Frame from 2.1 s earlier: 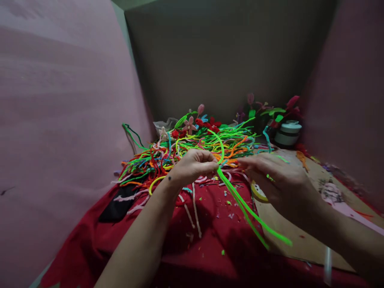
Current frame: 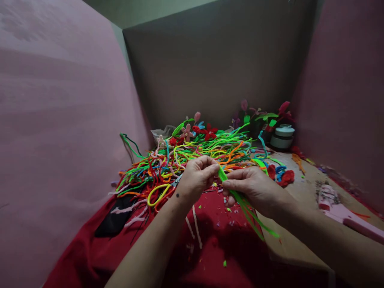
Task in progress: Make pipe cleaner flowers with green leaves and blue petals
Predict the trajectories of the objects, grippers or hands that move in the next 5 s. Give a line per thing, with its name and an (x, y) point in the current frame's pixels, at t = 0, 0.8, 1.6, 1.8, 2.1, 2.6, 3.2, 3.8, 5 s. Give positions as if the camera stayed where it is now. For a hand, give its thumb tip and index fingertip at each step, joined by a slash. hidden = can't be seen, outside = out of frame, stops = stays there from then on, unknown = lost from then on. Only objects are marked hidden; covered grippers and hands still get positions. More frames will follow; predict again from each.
green pipe cleaner leaf: (235, 194) (235, 194) (229, 182) (228, 181) (229, 179) (228, 179) (228, 181) (227, 180) (237, 184)
left hand: (222, 166)/(217, 170) (224, 168)/(223, 176) (223, 166)/(214, 179) (230, 171)/(224, 179) (234, 173)/(226, 183) (232, 173)/(228, 180) (220, 167)/(215, 176) (217, 163)/(215, 170) (233, 187)/(236, 194)
right hand: (220, 183)/(225, 191) (225, 189)/(228, 196) (228, 189)/(226, 193) (228, 190)/(228, 195) (228, 185)/(230, 193) (228, 185)/(232, 196) (230, 188)/(236, 198) (232, 187)/(238, 196) (242, 169)/(237, 180)

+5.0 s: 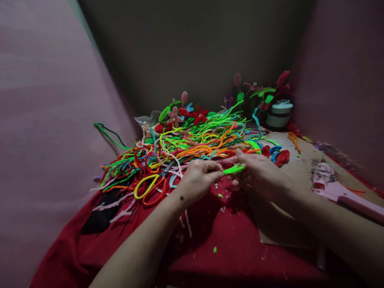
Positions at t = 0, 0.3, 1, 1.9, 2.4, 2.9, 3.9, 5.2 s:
green pipe cleaner leaf: (227, 171) (221, 166) (220, 165) (218, 159) (213, 173) (214, 172) (211, 156) (218, 169)
left hand: (223, 175)/(225, 182) (221, 169)/(224, 174) (220, 168)/(224, 170) (218, 162)/(222, 165) (223, 174)/(223, 181) (222, 175)/(225, 179) (230, 164)/(230, 173) (215, 159)/(213, 164)
right hand: (232, 154)/(227, 166) (228, 164)/(228, 169) (234, 164)/(230, 167) (230, 164)/(232, 171) (234, 169)/(231, 175) (231, 172)/(228, 174) (228, 165)/(228, 176) (223, 180)/(235, 193)

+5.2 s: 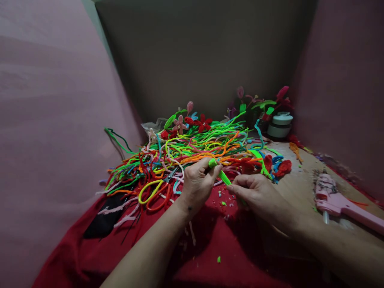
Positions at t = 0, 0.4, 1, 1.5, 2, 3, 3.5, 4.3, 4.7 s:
green pipe cleaner leaf: (223, 176) (221, 176) (221, 170) (223, 166) (221, 165) (263, 160) (254, 154) stops
left hand: (220, 166)/(218, 171) (213, 161)/(212, 165) (226, 171)/(224, 175) (233, 179)/(232, 179) (234, 177)/(233, 176) (231, 175)/(228, 179) (231, 180)/(231, 185) (234, 194)/(243, 194) (236, 196)/(243, 196)
right hand: (227, 187)/(239, 200) (227, 189)/(239, 199) (231, 179)/(230, 189) (230, 179)/(231, 188) (234, 181)/(234, 189) (262, 151)/(266, 154) (244, 166)/(249, 173) (203, 156)/(201, 158) (207, 163)/(202, 167)

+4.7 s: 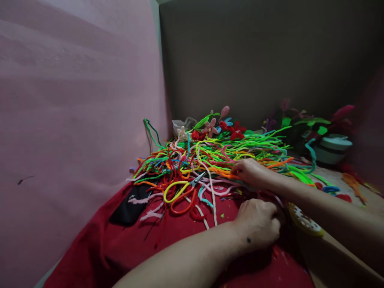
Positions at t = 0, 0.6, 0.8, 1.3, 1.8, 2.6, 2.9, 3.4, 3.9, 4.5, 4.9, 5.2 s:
long green pipe cleaner: hidden hidden hidden (262, 144) (258, 137) (284, 110) (272, 138) (283, 132) (287, 145) (297, 181) (294, 191) (283, 191)
long green pipe cleaner: hidden hidden hidden hidden hidden hidden hidden hidden hidden (285, 189) (262, 167) (283, 183)
left hand: (278, 221)/(285, 224) (281, 224)/(285, 227) (280, 224)/(285, 227) (285, 226)/(283, 225) (284, 226)/(282, 225) (281, 227)/(279, 228) (283, 227)/(280, 227) (281, 225)/(278, 225) (279, 220)/(282, 225) (259, 158)/(261, 158) (264, 170)/(262, 181) (294, 192)/(291, 195)

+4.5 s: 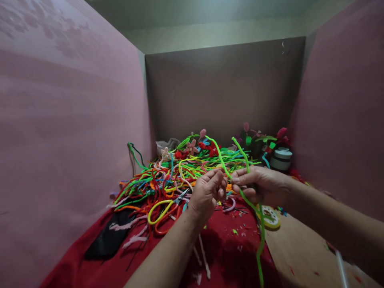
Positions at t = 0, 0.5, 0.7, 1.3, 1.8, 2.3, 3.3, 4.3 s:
long green pipe cleaner: (247, 186) (251, 194) (245, 196) (247, 189) (256, 191) (256, 191) (258, 193) (261, 192)
long green pipe cleaner: (241, 193) (226, 178) (242, 189) (240, 186) (243, 189) (245, 196) (245, 202) (249, 195)
left hand: (223, 172)/(226, 172) (227, 181)/(228, 189) (247, 194)/(248, 198) (239, 190)/(242, 194) (241, 194)/(243, 194) (241, 197)/(246, 206) (244, 201)/(245, 207) (243, 205)/(245, 197)
right hand: (232, 183)/(235, 181) (238, 164)/(237, 166) (236, 167)/(235, 167) (245, 184)/(248, 185) (245, 191)/(250, 195) (246, 191)/(251, 202) (247, 193)/(253, 203) (247, 195)/(253, 204)

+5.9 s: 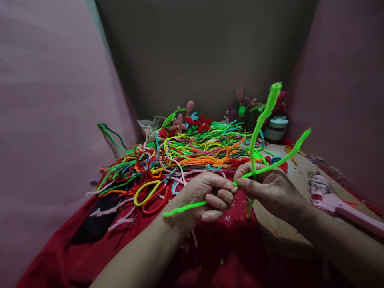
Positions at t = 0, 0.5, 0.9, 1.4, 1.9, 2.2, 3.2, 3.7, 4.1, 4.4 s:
long green pipe cleaner: (254, 173) (255, 165) (254, 171) (255, 172) (251, 172) (251, 176) (253, 175) (250, 177) (236, 178) (237, 178)
long green pipe cleaner: (235, 184) (238, 172) (239, 173) (234, 178) (235, 179) (233, 187) (240, 182) (234, 188) (230, 179) (234, 178)
left hand: (231, 188)/(232, 189) (237, 183)/(234, 185) (234, 184)/(234, 184) (229, 181)/(230, 188) (226, 189)/(230, 189) (233, 193)/(228, 199) (231, 193)/(235, 187) (232, 191)/(230, 192) (232, 180)/(229, 186) (236, 179)/(230, 179)
right hand: (238, 179)/(237, 184) (240, 169)/(244, 178) (238, 173)/(240, 181) (239, 176)/(241, 184) (234, 177)/(247, 186) (235, 185)/(245, 193) (237, 181)/(253, 187) (237, 189)/(249, 194) (235, 183)/(234, 183) (236, 179)/(239, 185)

